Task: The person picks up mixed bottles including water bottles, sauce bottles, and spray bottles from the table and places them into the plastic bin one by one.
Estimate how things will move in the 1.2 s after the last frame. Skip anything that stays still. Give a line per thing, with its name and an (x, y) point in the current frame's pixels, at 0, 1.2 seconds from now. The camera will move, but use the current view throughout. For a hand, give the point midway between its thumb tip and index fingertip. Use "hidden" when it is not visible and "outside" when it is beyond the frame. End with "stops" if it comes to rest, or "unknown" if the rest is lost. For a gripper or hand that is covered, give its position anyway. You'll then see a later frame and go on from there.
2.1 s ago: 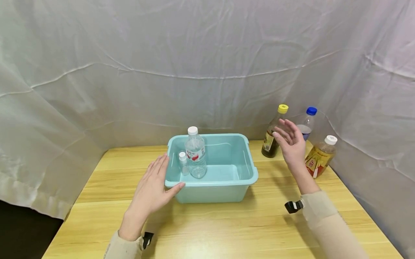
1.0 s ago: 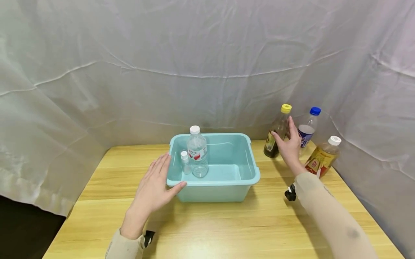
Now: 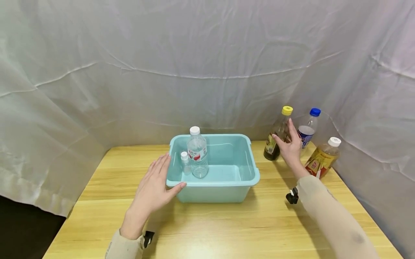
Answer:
dark sauce bottle with yellow cap: (278, 135) (285, 126)
right hand: (283, 127) (294, 120)

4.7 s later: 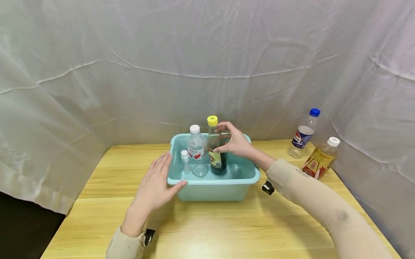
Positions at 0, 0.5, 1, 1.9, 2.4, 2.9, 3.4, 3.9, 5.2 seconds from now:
right hand: (217, 139) (217, 142) (219, 142) (227, 135) (242, 138) (260, 147) (289, 152) (322, 155) (330, 153)

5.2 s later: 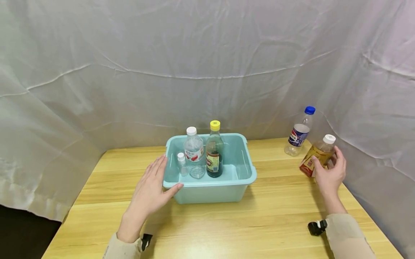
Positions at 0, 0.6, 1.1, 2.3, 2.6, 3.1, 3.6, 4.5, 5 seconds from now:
yellow and red labeled bottle with white cap: (317, 157) (318, 157) (316, 158) (305, 142) (295, 140) (273, 140) (251, 142) (219, 153) (203, 159)
right hand: (326, 151) (327, 151) (327, 152) (316, 142) (308, 141) (286, 139) (264, 140) (228, 146) (207, 152)

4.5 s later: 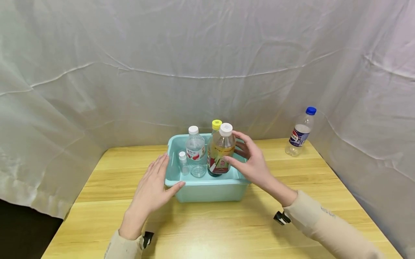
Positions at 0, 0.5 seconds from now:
yellow and red labeled bottle with white cap: (221, 152) (205, 158)
right hand: (229, 146) (209, 151)

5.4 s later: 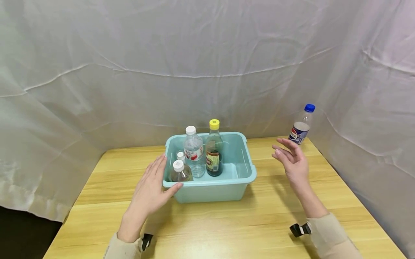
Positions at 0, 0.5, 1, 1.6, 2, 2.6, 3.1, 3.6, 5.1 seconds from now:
Pepsi bottle with blue cap: (300, 129) (300, 129) (300, 129) (300, 130) (299, 130) (299, 130) (300, 131) (300, 127) (283, 117)
right hand: (280, 146) (304, 137) (314, 125) (310, 119) (307, 119) (308, 120) (310, 120) (313, 119) (299, 113)

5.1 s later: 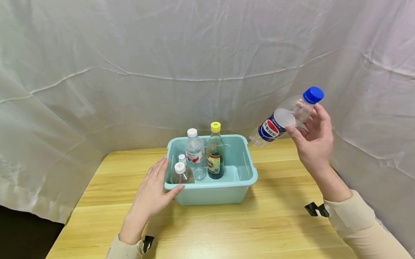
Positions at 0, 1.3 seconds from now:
Pepsi bottle with blue cap: (283, 119) (220, 153)
right hand: (299, 115) (229, 147)

